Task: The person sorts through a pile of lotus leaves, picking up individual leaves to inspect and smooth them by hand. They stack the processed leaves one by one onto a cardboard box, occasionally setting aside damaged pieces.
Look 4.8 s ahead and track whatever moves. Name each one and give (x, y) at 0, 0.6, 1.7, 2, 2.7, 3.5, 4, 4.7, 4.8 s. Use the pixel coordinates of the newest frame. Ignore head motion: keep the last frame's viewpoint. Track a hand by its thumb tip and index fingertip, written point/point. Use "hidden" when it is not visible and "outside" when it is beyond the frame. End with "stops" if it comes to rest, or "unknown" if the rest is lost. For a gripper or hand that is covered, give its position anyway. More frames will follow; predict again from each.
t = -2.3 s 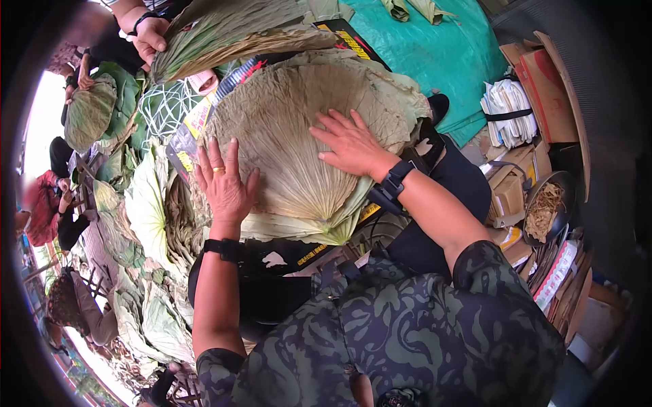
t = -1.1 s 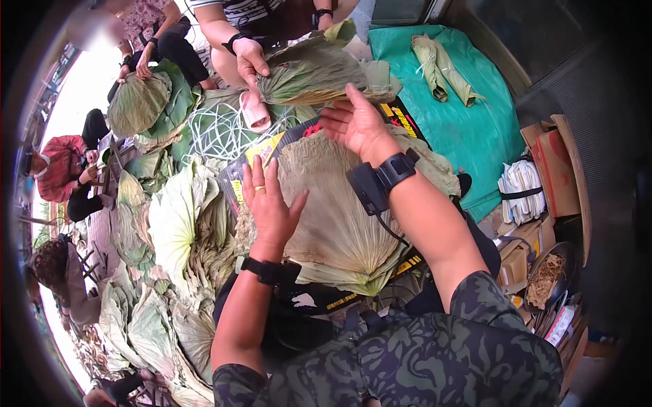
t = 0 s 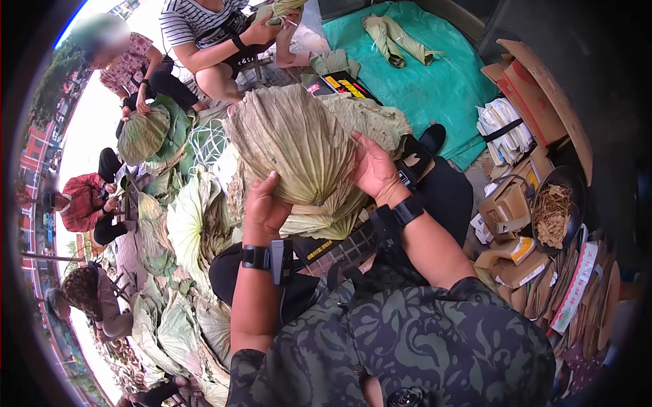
large dried tan lotus leaf: (292, 142) (306, 150) (312, 161) (318, 167) stops
left hand: (271, 172)/(277, 157) (270, 189)/(263, 187) (287, 186)/(266, 172) (303, 193)/(284, 176) (281, 178)/(263, 162) (291, 200)/(271, 183) (327, 201)/(307, 179) (332, 206)/(311, 184) unknown
right hand: (365, 137)/(346, 134) (355, 141)/(351, 125) (308, 190)/(307, 169) (341, 167)/(343, 145) (338, 133)/(342, 113) (343, 179)/(344, 155) (346, 181)/(347, 157) (366, 187)/(364, 177) (364, 185)/(365, 178)

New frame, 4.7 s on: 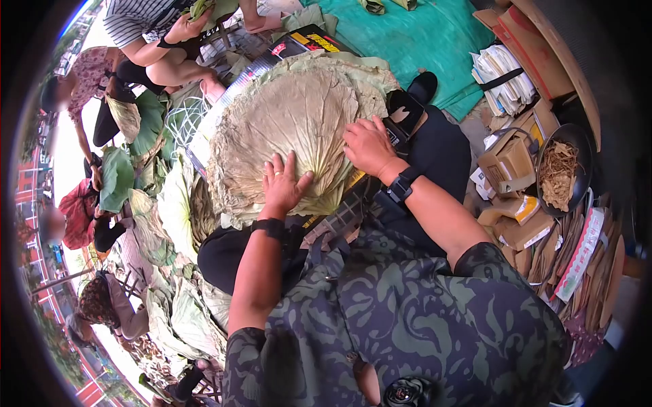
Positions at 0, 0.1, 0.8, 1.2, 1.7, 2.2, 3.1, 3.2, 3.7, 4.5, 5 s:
large fresh green lotus leaf: hidden hidden hidden hidden hidden (216, 57) (216, 57) (216, 57) (216, 57) (215, 66) (267, 104)
right hand: (348, 150)/(345, 139) (346, 149)/(346, 140) (316, 168)/(310, 144) unknown

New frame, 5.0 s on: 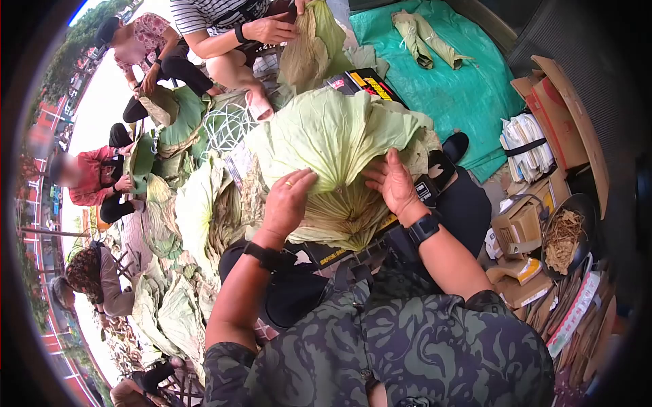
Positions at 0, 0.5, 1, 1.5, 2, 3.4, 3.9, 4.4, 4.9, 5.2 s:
large fresh green lotus leaf: (331, 137) (337, 153) (323, 159) (315, 169) (329, 168) (326, 166) (324, 173) (262, 189) stops
small brown lotus leaf piece: hidden hidden hidden hidden (279, 71) (279, 71) (279, 71) (279, 71) (267, 79) (286, 78)
left hand: (303, 188)/(313, 173) (319, 219)/(328, 203) (289, 199)/(283, 196) (261, 213)/(260, 209) (309, 199)/(286, 180) (369, 193)/(355, 168) (277, 224)/(252, 222) (293, 194)/(283, 179) (303, 179)/(298, 164) (305, 180)/(301, 167)
right hand: (380, 157)/(372, 155) (389, 173)/(395, 166) (339, 216)/(332, 186) (350, 217)/(335, 192) (362, 162)/(368, 139) (381, 141)/(382, 122) (371, 169)/(369, 147) (368, 160)/(366, 135) (272, 100)/(272, 89) (296, 69)/(300, 66)

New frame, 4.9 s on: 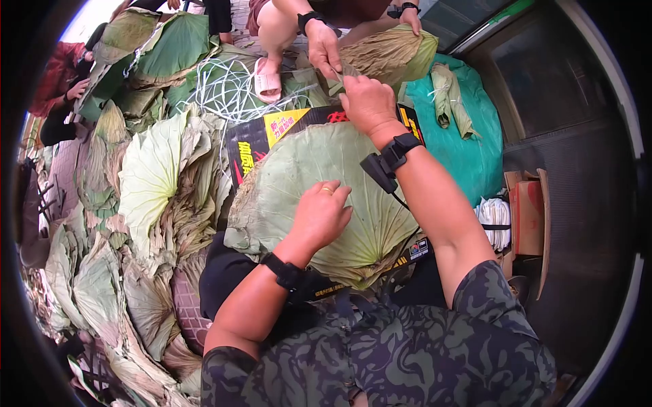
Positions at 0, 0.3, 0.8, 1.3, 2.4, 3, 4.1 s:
small brown lotus leaf piece: (351, 73) (383, 91) (362, 185) (366, 189) (354, 182) stops
left hand: (347, 208)/(346, 189) (350, 211)/(347, 193) (338, 185)/(327, 178) (332, 188)/(331, 157) (346, 225)/(340, 194) unknown
right hand: (344, 99)/(353, 88) (411, 96)/(413, 95) (381, 231)/(377, 226) (379, 239)/(377, 237) (388, 201)/(398, 194) (384, 192)/(385, 185) (402, 189)/(405, 192)

